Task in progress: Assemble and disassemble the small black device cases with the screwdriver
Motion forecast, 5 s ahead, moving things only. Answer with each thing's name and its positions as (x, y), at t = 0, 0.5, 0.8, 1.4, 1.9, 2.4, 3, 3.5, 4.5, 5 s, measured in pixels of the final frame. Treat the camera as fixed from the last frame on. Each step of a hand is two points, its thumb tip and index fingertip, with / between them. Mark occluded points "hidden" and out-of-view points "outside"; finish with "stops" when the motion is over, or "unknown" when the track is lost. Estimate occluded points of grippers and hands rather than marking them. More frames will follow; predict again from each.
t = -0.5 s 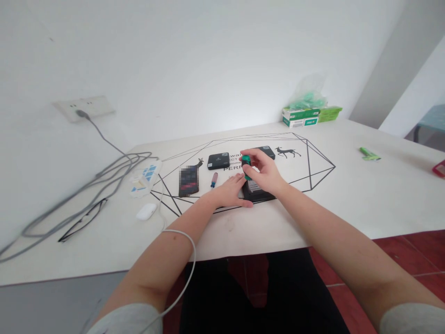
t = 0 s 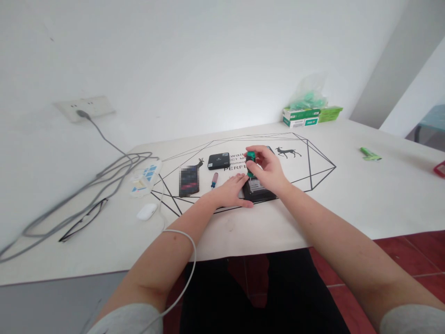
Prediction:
green and black screwdriver: (250, 165) (257, 158) (257, 157) (260, 155) (266, 153) (266, 155) stops
right hand: (247, 161)/(246, 151) (257, 150)/(261, 139) (259, 148)/(263, 138) (259, 149)/(263, 138) (264, 147)/(266, 136) (263, 150)/(263, 141) (269, 148)/(263, 144) (272, 150)/(262, 147) (266, 151)/(263, 145) (270, 148)/(263, 145)

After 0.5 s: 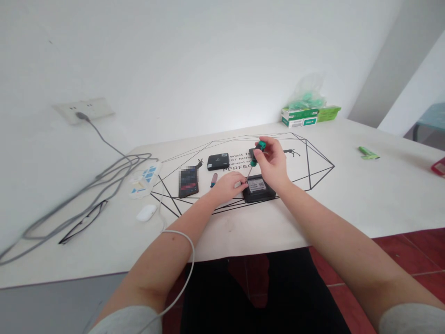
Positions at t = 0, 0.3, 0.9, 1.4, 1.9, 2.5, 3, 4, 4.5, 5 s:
green and black screwdriver: (255, 158) (255, 158) (258, 156) (264, 153) (264, 156) stops
left hand: (248, 185)/(246, 188) (245, 181)/(244, 182) (226, 176)/(227, 178) (232, 177)/(236, 175) (251, 191)/(251, 178) (253, 204)/(250, 177) stops
right hand: (255, 150)/(259, 140) (257, 148)/(261, 138) (257, 149)/(261, 139) (262, 148)/(264, 136) (261, 150)/(261, 141) (267, 148)/(262, 144) (270, 150)/(260, 147) (264, 151)/(262, 145) (268, 149)/(261, 145) (264, 152)/(264, 143)

